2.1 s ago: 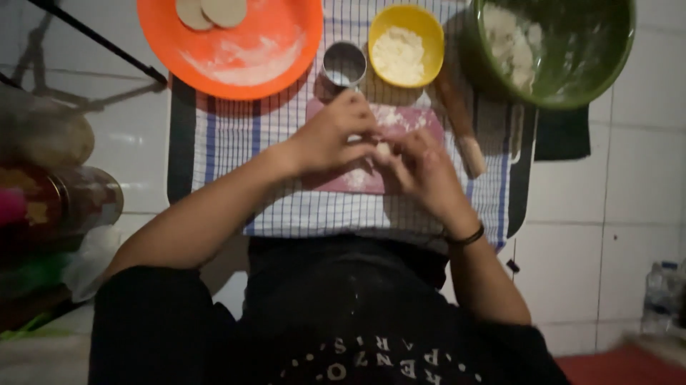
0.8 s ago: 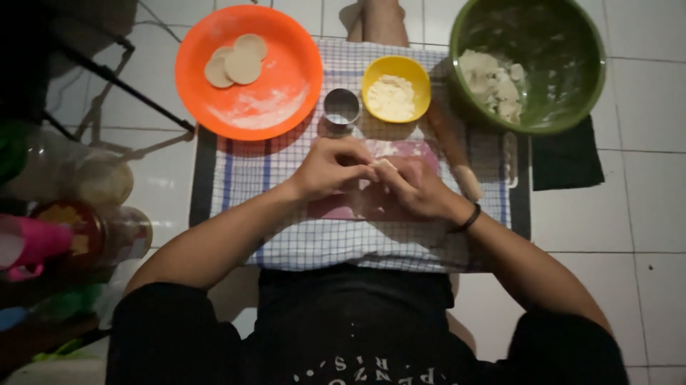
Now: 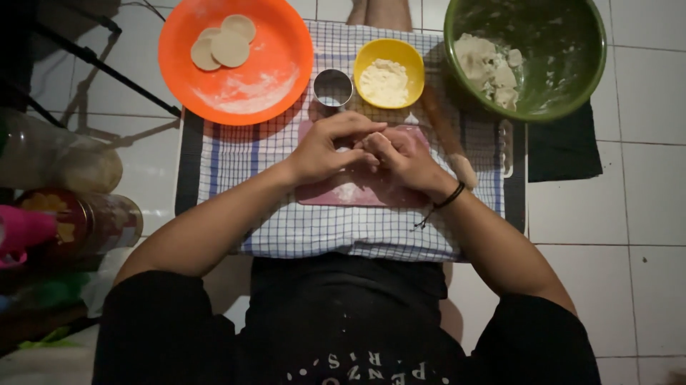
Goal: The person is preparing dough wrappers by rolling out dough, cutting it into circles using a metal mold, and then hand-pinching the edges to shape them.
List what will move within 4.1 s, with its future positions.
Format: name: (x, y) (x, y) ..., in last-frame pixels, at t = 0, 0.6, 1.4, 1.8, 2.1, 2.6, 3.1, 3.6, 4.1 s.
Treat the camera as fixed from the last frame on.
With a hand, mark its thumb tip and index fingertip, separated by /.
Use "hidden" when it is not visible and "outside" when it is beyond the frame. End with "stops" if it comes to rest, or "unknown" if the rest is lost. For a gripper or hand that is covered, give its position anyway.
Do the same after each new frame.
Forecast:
left hand: (375, 158)/(384, 125) (379, 162)/(383, 115) (377, 162)/(381, 123) (375, 145)/(380, 113) (371, 133)/(379, 115) (370, 137)/(377, 120) (376, 140)/(384, 114) (370, 132)/(371, 116) (375, 146)/(375, 130)
right hand: (369, 139)/(376, 165) (369, 137)/(355, 142) (370, 139)/(355, 146) (384, 124)/(359, 122) (366, 152)/(358, 136) (365, 149)/(361, 138) (362, 147)/(365, 121) (361, 156)/(371, 118) (361, 149)/(365, 96)

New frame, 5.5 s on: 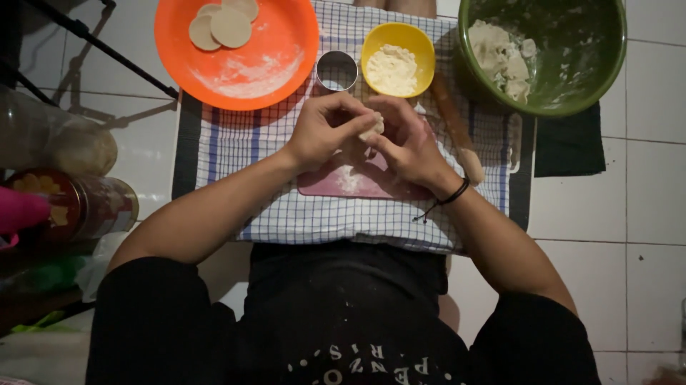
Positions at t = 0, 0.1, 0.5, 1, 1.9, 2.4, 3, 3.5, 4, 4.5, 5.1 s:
left hand: (376, 124)/(375, 116) (375, 118)/(371, 111) (374, 115)/(377, 102) (372, 121)/(374, 112) (371, 121)/(370, 88) (373, 121)/(379, 115) (373, 124)/(374, 119) (372, 139)/(377, 122) (372, 133)/(373, 130) (376, 127)/(377, 98) (377, 129)/(376, 127)
right hand: (362, 139)/(366, 100) (364, 141)/(368, 108) (364, 130)/(370, 138) (357, 136)/(367, 144) (364, 129)/(379, 148) (367, 126)/(377, 151) (366, 135)/(369, 145) (363, 136)/(372, 142) (364, 140)/(371, 148) (370, 121)/(372, 132) (365, 141)/(373, 144)

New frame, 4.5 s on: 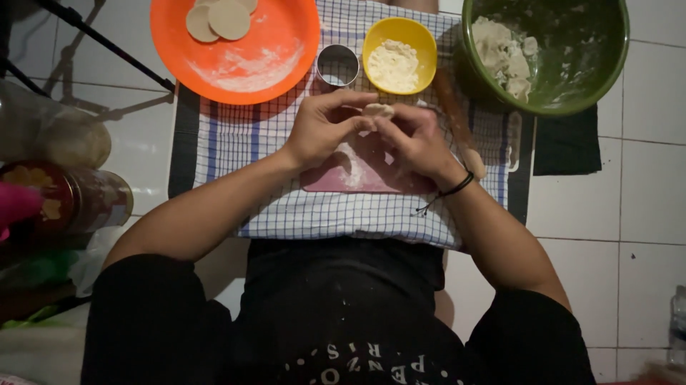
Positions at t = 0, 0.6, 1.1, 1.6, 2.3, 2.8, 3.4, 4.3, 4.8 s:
small dough wrapper: (377, 112) (378, 132) (377, 119) (376, 127) (384, 126) (380, 129) (382, 129) (383, 128) (376, 129)
left hand: (380, 126)/(382, 98) (381, 129)/(379, 127) (379, 118)/(385, 105) (378, 118)/(379, 122) (382, 127)/(386, 117) (381, 128)/(382, 128) (381, 132)/(385, 119) (380, 125)/(386, 115) (377, 127)/(380, 122)
right hand: (374, 121)/(376, 131) (368, 140)/(376, 144) (368, 131)/(375, 138) (363, 139)/(375, 145) (374, 132)/(389, 151) (366, 144)/(380, 148) (372, 136)/(384, 147) (371, 136)/(390, 154) (361, 142)/(381, 150)

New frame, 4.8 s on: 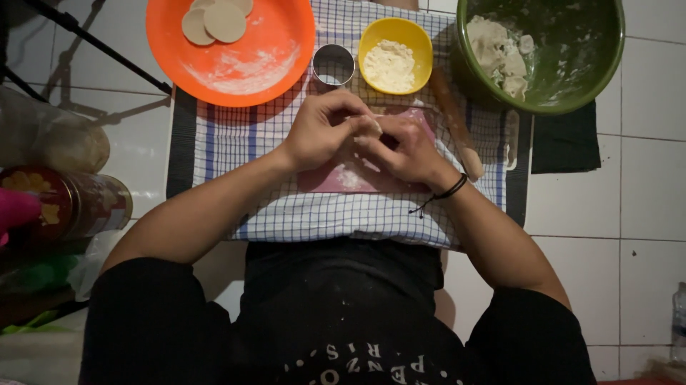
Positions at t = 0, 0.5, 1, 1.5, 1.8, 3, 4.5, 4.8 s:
small dough wrapper: (372, 126) (373, 129) (375, 127) (370, 132) (377, 125) (362, 125) (367, 111) (369, 118)
left hand: (373, 124)/(375, 120) (376, 135)/(377, 126) (373, 122)/(373, 119) (372, 131)/(369, 127) (374, 127)/(371, 122) (372, 115)/(375, 109) (381, 123)/(378, 97) (383, 129)/(380, 116)
right hand: (357, 140)/(377, 147) (367, 141)/(386, 153) (362, 139)/(375, 154) (359, 146)/(374, 157) (363, 139)/(375, 158) (350, 144)/(370, 139) (372, 118)/(375, 101) (374, 118)/(374, 116)

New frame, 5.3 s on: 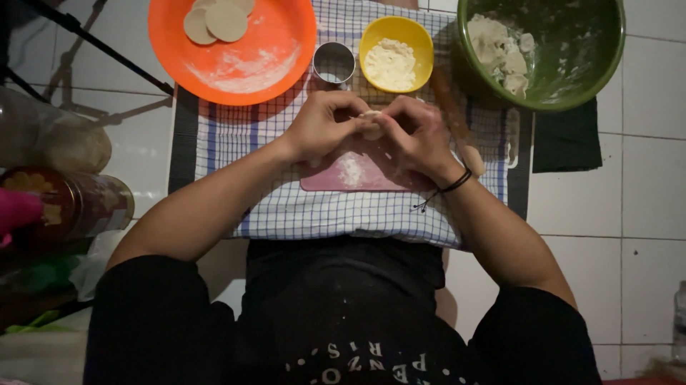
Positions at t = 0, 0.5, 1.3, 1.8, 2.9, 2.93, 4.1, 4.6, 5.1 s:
small dough wrapper: (371, 123) (370, 116) (369, 126) (360, 124) (372, 124) (376, 123) (382, 132) (375, 138) (380, 134)
left hand: (374, 128)/(375, 122) (376, 109)/(375, 106) (371, 121)/(372, 109) (365, 114)/(366, 105) (372, 116)/(371, 109) (375, 114)/(373, 107) (374, 129)/(374, 125) (379, 138)/(379, 135) (379, 140)/(380, 130)
right hand: (376, 118)/(378, 120) (367, 128)/(373, 126) (365, 131)/(376, 144) (359, 137)/(365, 133) (370, 132)/(377, 129) (377, 129)/(383, 128) (378, 146)/(385, 139) (372, 145)/(375, 137) (375, 143)/(378, 141)

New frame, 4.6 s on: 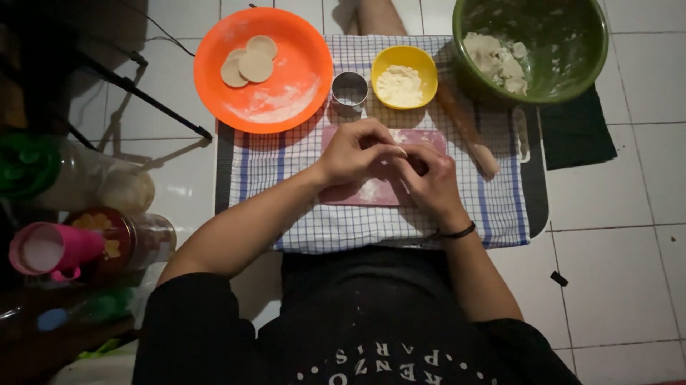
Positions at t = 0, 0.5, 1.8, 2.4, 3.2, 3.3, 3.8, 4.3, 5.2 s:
left hand: (399, 151)/(398, 148) (398, 153)/(398, 144) (395, 156)/(394, 144) (398, 157)/(399, 140) (398, 148)/(399, 130) stops

